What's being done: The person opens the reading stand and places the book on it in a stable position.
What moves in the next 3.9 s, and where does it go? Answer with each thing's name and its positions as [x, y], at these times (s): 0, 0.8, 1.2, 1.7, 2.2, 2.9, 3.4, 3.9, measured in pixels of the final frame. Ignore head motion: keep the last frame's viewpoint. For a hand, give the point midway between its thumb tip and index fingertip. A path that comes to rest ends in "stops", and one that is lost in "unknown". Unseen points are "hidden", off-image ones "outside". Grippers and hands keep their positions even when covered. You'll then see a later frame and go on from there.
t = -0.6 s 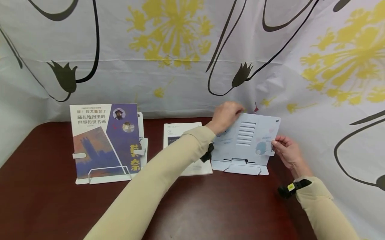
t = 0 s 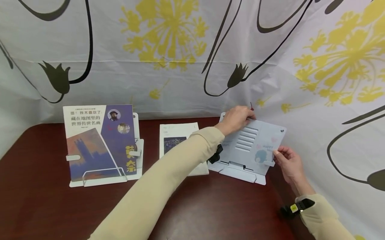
light blue metal reading stand: [244, 149] [239, 150] [236, 153] [229, 152] [228, 153] stops
left hand: [257, 120] [257, 124] [256, 129] [245, 127] [241, 126] [236, 126] stops
right hand: [278, 151] [266, 168] [252, 176] [242, 173] [239, 172] [239, 162] [233, 164] [232, 161]

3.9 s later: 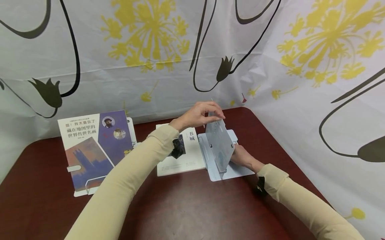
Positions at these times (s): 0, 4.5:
light blue metal reading stand: [220, 145] [228, 150]
left hand: [226, 119] [247, 128]

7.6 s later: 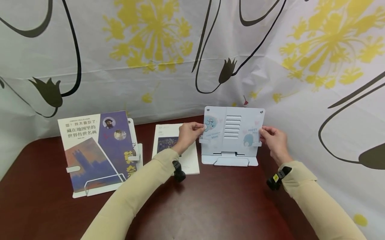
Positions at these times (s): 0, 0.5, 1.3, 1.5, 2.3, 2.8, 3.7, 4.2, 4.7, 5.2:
white book with dark blue cover picture: [170, 143] [170, 143] [170, 143] [170, 143] [172, 151] [174, 150] [167, 159] [203, 132] [229, 109] [236, 106]
left hand: [208, 128] [207, 128] [176, 126] [163, 129] [157, 140] [158, 136] [150, 144] [183, 119] [207, 104] [215, 102]
right hand: [264, 129] [261, 124] [242, 132] [213, 146] [200, 151] [201, 151] [199, 145] [235, 118] [258, 103] [265, 101]

